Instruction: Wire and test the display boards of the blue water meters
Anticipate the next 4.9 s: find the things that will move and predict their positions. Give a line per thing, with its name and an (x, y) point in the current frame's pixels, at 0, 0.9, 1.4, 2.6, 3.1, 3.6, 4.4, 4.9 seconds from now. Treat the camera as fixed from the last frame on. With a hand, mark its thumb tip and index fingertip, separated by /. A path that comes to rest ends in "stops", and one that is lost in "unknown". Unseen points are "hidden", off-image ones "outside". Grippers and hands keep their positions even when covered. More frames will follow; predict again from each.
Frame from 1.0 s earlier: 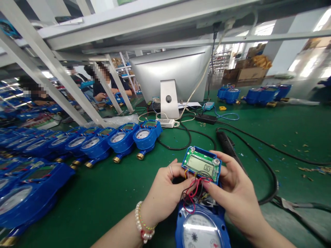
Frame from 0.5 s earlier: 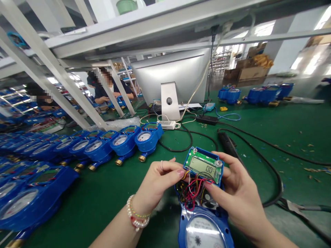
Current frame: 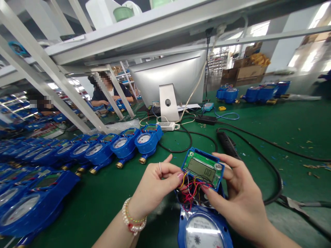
left hand: (184, 174)/(184, 183) (177, 172)/(181, 175) (186, 178)/(185, 179) (182, 173)/(184, 175) (188, 175)/(185, 174) (188, 174)/(186, 176) (192, 177)/(191, 177) (184, 174)/(186, 180)

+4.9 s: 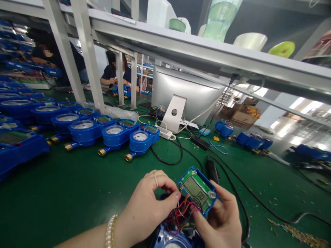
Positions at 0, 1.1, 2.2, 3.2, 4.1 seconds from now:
left hand: (176, 192)/(175, 198) (177, 197)/(176, 202) (185, 199)/(176, 193) (182, 196)/(175, 198) (182, 193)/(185, 186)

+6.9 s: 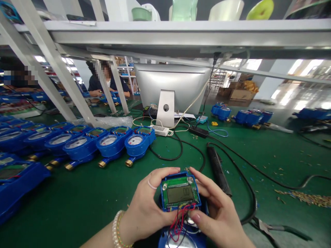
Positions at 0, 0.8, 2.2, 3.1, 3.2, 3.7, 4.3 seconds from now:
LCD display board in blue holder: (180, 192) (176, 190) (193, 215) (205, 210) (205, 217) (200, 245) outside
left hand: (184, 207)/(178, 171) (179, 196)/(173, 176) (180, 235)/(193, 172) (166, 193)/(170, 187) (165, 190)/(176, 182) outside (162, 222)/(159, 228)
right hand: (191, 213)/(191, 170) (181, 232)/(195, 217) (205, 203)/(196, 190) (212, 216)/(212, 199) (214, 233)/(211, 211) outside/(215, 231) (211, 224)/(194, 197)

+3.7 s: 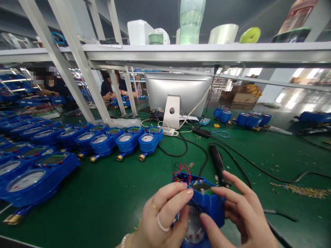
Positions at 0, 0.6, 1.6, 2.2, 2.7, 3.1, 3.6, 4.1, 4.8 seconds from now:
LCD display board in blue holder: (205, 198) (174, 207) (177, 184) (180, 170) (184, 165) (187, 166) (186, 165) (182, 167) (182, 168)
left hand: (176, 205)/(189, 193) (179, 186)/(178, 188) (161, 180)/(162, 175) (179, 184)/(181, 181) (183, 163)/(189, 164) (186, 163)/(192, 163) (195, 168)/(197, 162) (192, 170)/(192, 171) (193, 171)/(193, 170)
right hand: (210, 211)/(215, 193) (212, 188)/(201, 168) (191, 170)/(193, 179) (194, 166)/(195, 177) (201, 173)/(201, 178) (203, 172)/(205, 176) (205, 173)/(205, 179) (204, 179)/(201, 176) (205, 180)/(204, 182)

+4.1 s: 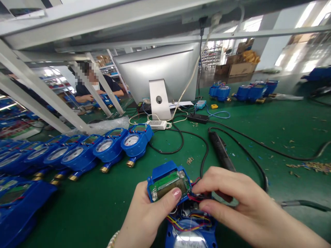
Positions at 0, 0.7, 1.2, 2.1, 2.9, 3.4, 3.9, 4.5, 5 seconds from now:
LCD display board in blue holder: (168, 183) (168, 185) (173, 189) (168, 193) (167, 199) (160, 185) (157, 179) (156, 182) (160, 182)
left hand: (181, 187)/(184, 185) (182, 189)/(185, 181) (190, 198)/(193, 182) (176, 195)/(180, 183) (161, 206)/(167, 186) (159, 177)/(166, 174) (160, 176)/(166, 174) (165, 182)/(166, 197) (169, 182)/(169, 196)
right hand: (202, 197)/(195, 194) (203, 198)/(201, 200) (200, 193)/(204, 202) (200, 185)/(201, 190) (180, 199)/(183, 207) (191, 200)/(189, 201) (197, 197)/(184, 190) (192, 191)/(189, 198) (194, 196)/(185, 189)

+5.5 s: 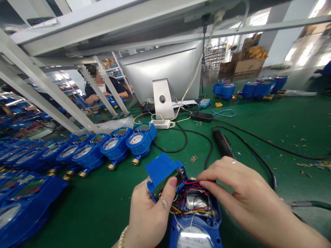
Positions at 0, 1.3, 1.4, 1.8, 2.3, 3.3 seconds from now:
LCD display board in blue holder: (165, 178) (167, 188) (169, 189) (171, 190) (168, 180) (168, 182)
left hand: (175, 178)/(175, 191) (173, 198)/(170, 182) (176, 203)/(172, 189) (177, 209)/(181, 193) (175, 189)/(177, 178) (185, 192)/(180, 186)
right hand: (205, 180)/(200, 185) (199, 182)/(198, 187) (197, 182)/(197, 188) (189, 192)/(192, 196) (196, 183)/(191, 184) (196, 188)/(190, 184)

